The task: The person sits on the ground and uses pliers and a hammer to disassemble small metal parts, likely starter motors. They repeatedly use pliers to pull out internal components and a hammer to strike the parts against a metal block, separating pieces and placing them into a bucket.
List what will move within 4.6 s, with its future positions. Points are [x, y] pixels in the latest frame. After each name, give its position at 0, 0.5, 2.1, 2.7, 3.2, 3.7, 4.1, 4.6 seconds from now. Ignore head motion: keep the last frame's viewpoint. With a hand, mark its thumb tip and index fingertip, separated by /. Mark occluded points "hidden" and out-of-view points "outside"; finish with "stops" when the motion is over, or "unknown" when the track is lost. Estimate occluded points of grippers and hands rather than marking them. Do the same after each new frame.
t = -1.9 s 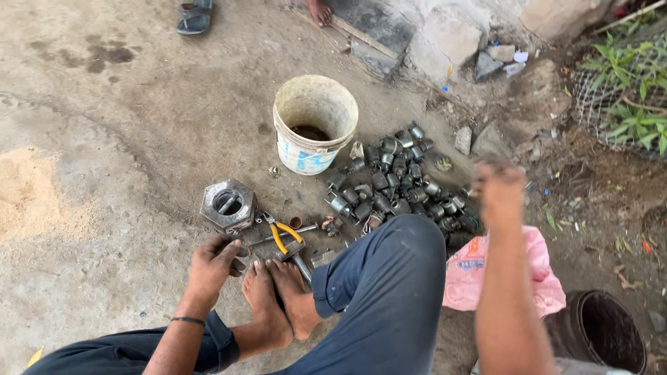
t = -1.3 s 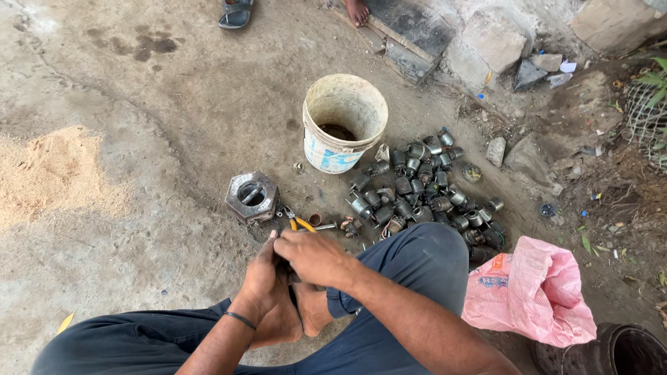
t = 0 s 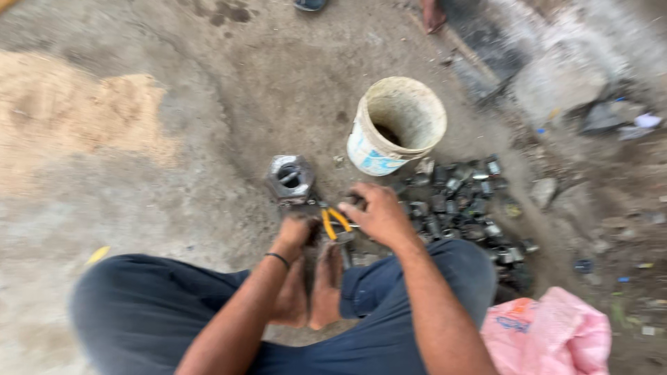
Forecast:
hollow silver solenoid casing: hidden hidden [421, 251] [421, 251] [421, 251] [418, 243] [434, 265] [455, 266]
left hand: [318, 216]/[321, 217] [294, 222]/[299, 221] [265, 183]/[267, 183] [291, 203]/[291, 204] [287, 209]/[286, 208] [281, 227]/[277, 220] [276, 232]/[271, 228] [282, 237]/[278, 232]
right hand: [342, 206]/[350, 195] [324, 210]/[327, 193] [482, 334]/[477, 343] outside/[445, 372] [441, 369]/[454, 367] [406, 257]/[411, 243] [442, 269]/[431, 263] [454, 279]/[455, 263]

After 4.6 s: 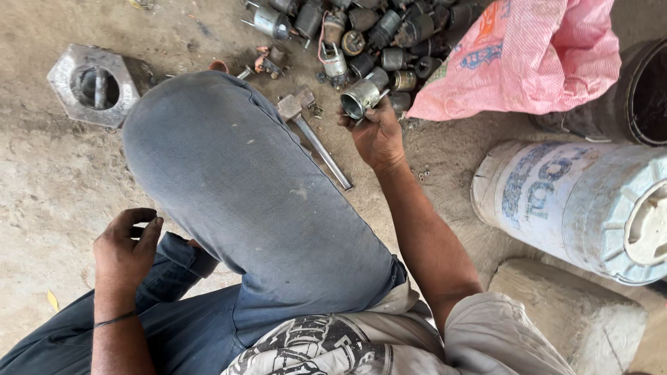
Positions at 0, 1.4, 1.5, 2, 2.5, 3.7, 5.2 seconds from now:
pink woven sack: [526, 60] [526, 60] [526, 60] [526, 60] [526, 60] [499, 49] [488, 123]
left hand: [157, 219]/[151, 214] [163, 253]/[150, 235] [161, 257]/[146, 239] [162, 243]/[156, 235] [164, 244]/[164, 244] [163, 225]/[159, 219] [167, 240]/[159, 232]
right hand: [371, 111]/[365, 85] [273, 87]/[280, 70] [265, 72]/[268, 49] [285, 56]/[296, 59] [254, 67]/[259, 51] [519, 94]/[516, 76] [385, 117]/[399, 90]

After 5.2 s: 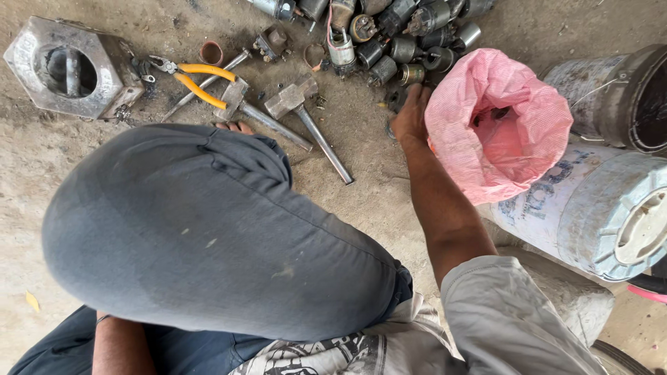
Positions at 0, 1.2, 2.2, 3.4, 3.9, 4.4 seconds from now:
dark grey starter solenoid: [397, 99] [390, 32] [113, 276] [105, 271] [80, 280] outside
left hand: [151, 239]/[142, 229] [136, 255]/[130, 246] outside outside [79, 353]/outside outside
right hand: [391, 119]/[409, 91] [346, 177]/[376, 52] outside/[18, 360] [79, 372]/outside unknown

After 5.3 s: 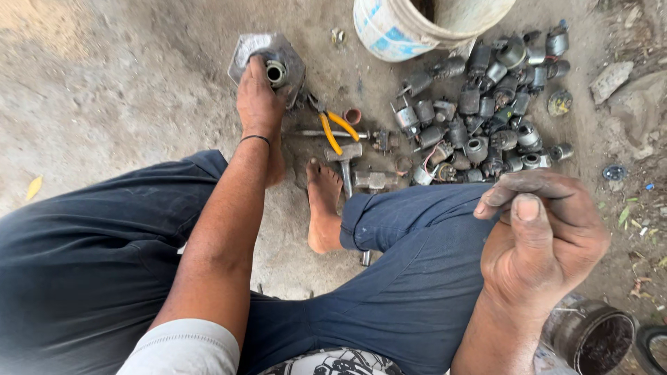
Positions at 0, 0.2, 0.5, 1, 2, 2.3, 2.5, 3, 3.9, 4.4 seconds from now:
dark grey starter solenoid: [273, 73] [273, 76] [277, 69] [288, 61] [295, 81] [296, 81] [296, 79] hidden hidden hidden
long steel punch: [331, 133] [331, 133] [331, 133] [331, 133] [374, 133] [356, 74] [344, 81] [336, 91] [316, 116] hidden
left hand: [286, 88]/[263, 62] [285, 91]/[263, 65] [285, 87]/[266, 64] [292, 85]/[279, 47] [295, 92]/[286, 65] [296, 92]/[287, 65] [298, 91]/[285, 63] [331, 94]/[305, 67] [304, 109]/[304, 98] [305, 106]/[306, 96]
right hand: [523, 198]/[511, 193] [575, 213]/[541, 196] [473, 171]/[480, 162] [365, 152]/[364, 127] [391, 135]/[395, 131] [397, 88]/[404, 82] [368, 86]/[376, 81] [332, 85]/[343, 74] [344, 157]/[344, 158] [475, 183]/[462, 186]

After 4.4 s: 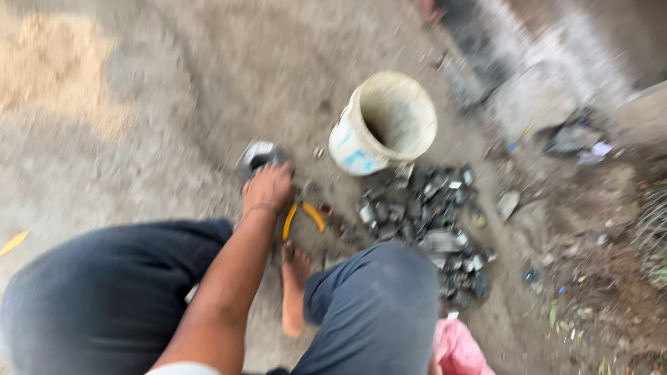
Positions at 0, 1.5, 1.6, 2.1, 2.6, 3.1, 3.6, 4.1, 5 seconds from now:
long steel punch: hidden [274, 121] [255, 118] [247, 122] [252, 128] [247, 131] [280, 144] [291, 151] [270, 154]
steel-handled hammer: hidden [560, 337] [564, 345] [495, 287] [472, 272] [454, 260] [428, 239] [354, 194] [427, 199]
left hand: [286, 181]/[288, 173] [281, 134]/[280, 134] [271, 128]/[266, 132] [271, 125]/[262, 135] [275, 127]/[264, 139] [272, 123]/[261, 138] [306, 143]/[297, 148] [313, 156]/[308, 155] [289, 164]/[290, 161]
right hand: [421, 247]/[413, 252] [469, 280]/[459, 285] [475, 275]/[469, 282] [424, 243]/[427, 249] [405, 241]/[410, 243] [396, 240]/[399, 248] [384, 244]/[381, 239] [329, 198]/[328, 222] [377, 210]/[379, 220]

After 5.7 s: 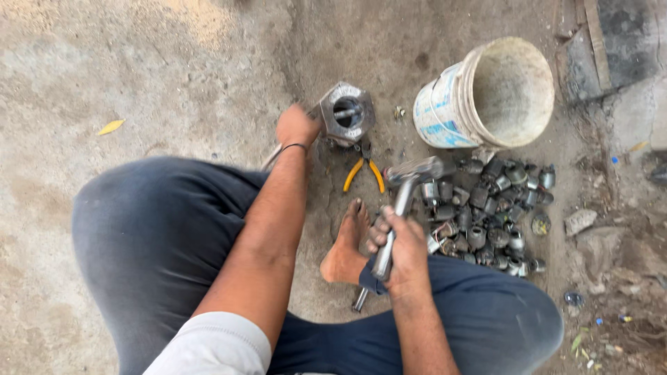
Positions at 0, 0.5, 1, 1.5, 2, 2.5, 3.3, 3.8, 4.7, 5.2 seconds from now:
dark grey starter solenoid: hidden hidden [286, 4] [367, 101] [404, 163] [425, 211] [419, 215] [415, 210] [418, 196] [430, 201]
long steel punch: [290, 139] [281, 142] [272, 146] [263, 149] stops
steel-handled hammer: [406, 194] [371, 230] [359, 224] [346, 236] [362, 254] [391, 269] stops
right hand: [387, 211]/[386, 215] [357, 239]/[355, 245] [345, 243]/[346, 243] [362, 247]/[369, 214] [382, 223]/[391, 216] [443, 224]/[468, 208] [493, 228]/[464, 216] [484, 233]/[469, 209] [475, 211]/[454, 224] [485, 220]/[472, 223]

